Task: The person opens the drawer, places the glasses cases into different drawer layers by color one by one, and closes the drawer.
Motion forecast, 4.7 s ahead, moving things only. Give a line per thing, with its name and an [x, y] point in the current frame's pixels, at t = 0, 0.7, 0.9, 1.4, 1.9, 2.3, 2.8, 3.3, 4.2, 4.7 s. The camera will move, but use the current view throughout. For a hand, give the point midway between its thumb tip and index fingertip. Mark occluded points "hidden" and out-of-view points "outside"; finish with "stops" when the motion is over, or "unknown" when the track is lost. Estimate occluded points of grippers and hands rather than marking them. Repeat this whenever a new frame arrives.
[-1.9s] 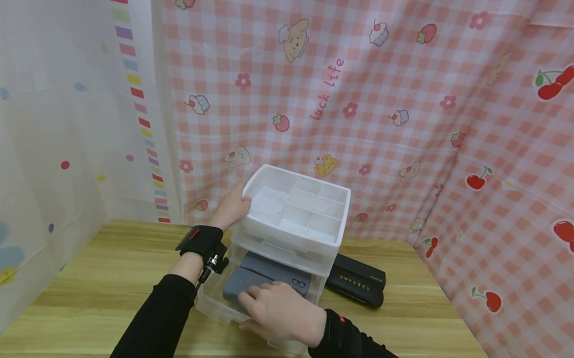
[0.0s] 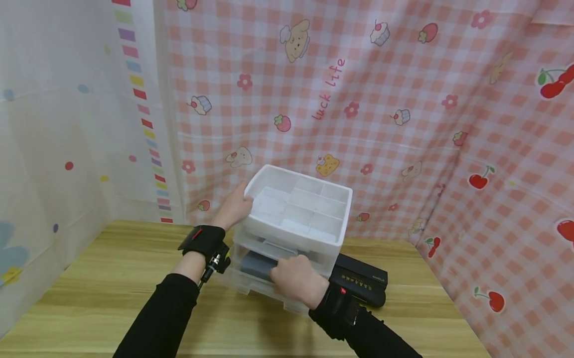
clear plastic drawer: [272, 277] [278, 267] stops
clear plastic drawer: hidden [275, 286] [275, 286] [275, 286] [275, 286] [277, 283] [278, 284] [273, 296] [264, 311] [264, 311]
right hand: [279, 281] [285, 263] [286, 261] [287, 261] [264, 271] [272, 279] [275, 283] [269, 302] [250, 338] [261, 311]

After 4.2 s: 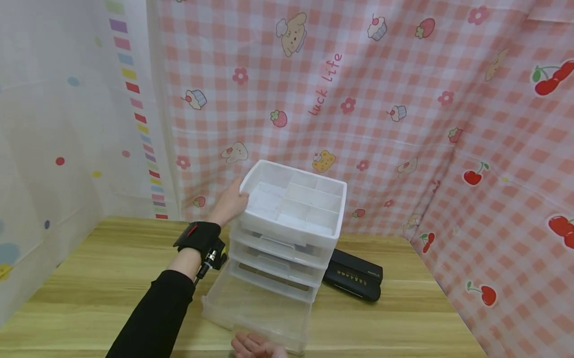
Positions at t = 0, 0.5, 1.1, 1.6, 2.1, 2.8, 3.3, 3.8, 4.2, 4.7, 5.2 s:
black oval glasses case: [352, 280] [352, 280] [352, 280] [352, 280] [350, 281] [350, 281] [349, 290] [355, 291] [346, 296] [318, 296] [284, 294]
right hand: [246, 334] [257, 307] [304, 275] [339, 267] [344, 279] [346, 283] [348, 290] [356, 291] [351, 294] [324, 295] [292, 293]

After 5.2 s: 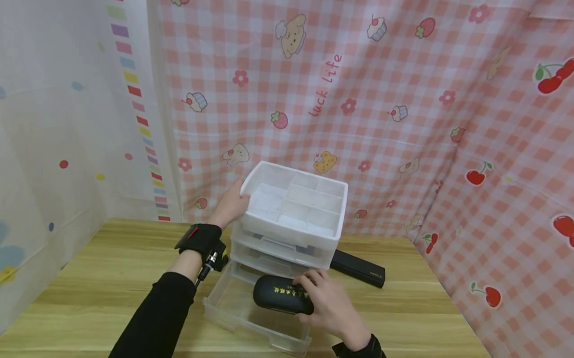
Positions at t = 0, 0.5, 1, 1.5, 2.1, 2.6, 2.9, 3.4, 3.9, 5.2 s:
black oval glasses case: [285, 295] [272, 306] [266, 306] [266, 293] [270, 286] stops
right hand: [294, 294] [277, 303] [271, 302] [273, 292] [279, 288] [283, 289] [296, 286] [330, 276] [344, 255] [347, 264]

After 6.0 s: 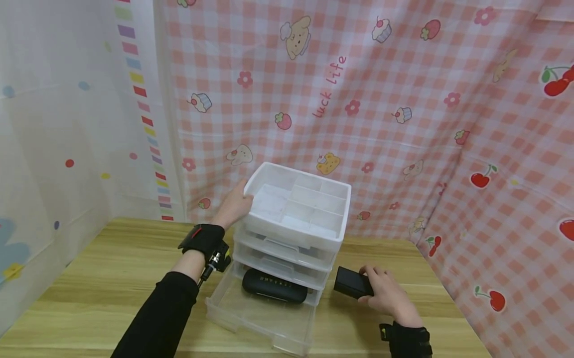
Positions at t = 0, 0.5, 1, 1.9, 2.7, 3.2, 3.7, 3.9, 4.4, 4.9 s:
black rectangular glasses case: [365, 286] [358, 294] [327, 291] [274, 302] [272, 312] stops
right hand: [353, 282] [348, 289] [317, 286] [267, 294] [262, 305] [261, 306] [260, 312] [257, 320] [250, 342] [248, 327]

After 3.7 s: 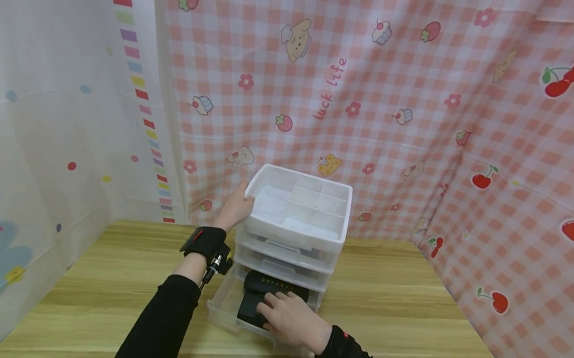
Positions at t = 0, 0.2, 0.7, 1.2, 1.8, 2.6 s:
clear plastic drawer: [265, 311] [265, 311] [266, 312] [266, 310] [270, 300] [276, 289]
black rectangular glasses case: [274, 314] [274, 314] [274, 314] [274, 314] [279, 299] [284, 288]
right hand: [262, 314] [259, 321] [251, 344] [250, 329] [257, 307] [265, 290]

